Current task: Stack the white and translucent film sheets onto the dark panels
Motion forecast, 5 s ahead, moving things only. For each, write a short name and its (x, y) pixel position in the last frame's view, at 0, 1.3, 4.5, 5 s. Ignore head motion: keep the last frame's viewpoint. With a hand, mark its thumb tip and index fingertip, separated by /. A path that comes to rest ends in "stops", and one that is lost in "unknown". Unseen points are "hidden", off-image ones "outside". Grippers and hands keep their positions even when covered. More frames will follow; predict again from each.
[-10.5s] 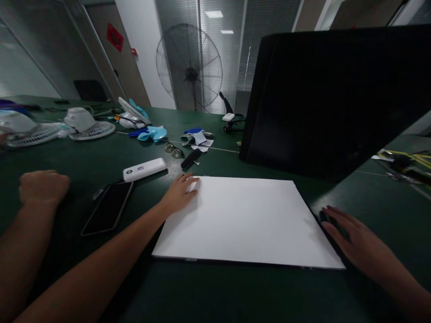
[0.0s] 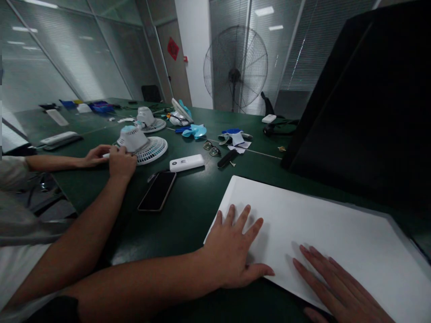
white film sheet: (313, 242) (333, 253) (326, 245) (326, 245)
left hand: (278, 278)/(261, 220) (275, 272)/(263, 223) (270, 274)/(258, 218) (274, 302)/(272, 231)
right hand: (308, 308)/(297, 266) (327, 300)/(334, 254) unknown

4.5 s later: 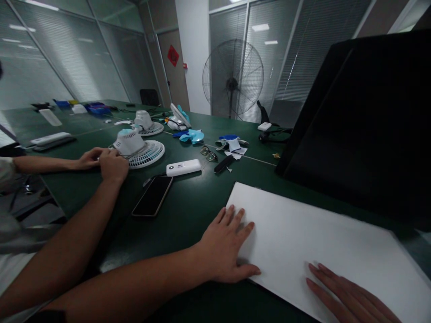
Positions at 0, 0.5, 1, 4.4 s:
white film sheet: (317, 249) (317, 249) (317, 249) outside
left hand: (265, 280)/(254, 223) (269, 308)/(267, 237) (266, 303)/(265, 236) (243, 239)/(271, 245)

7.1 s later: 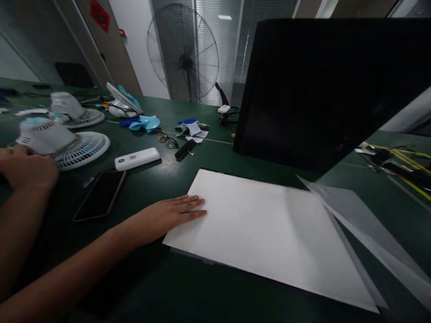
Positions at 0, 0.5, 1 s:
left hand: (178, 216)/(206, 214) (182, 214)/(198, 199) (177, 213)/(192, 184)

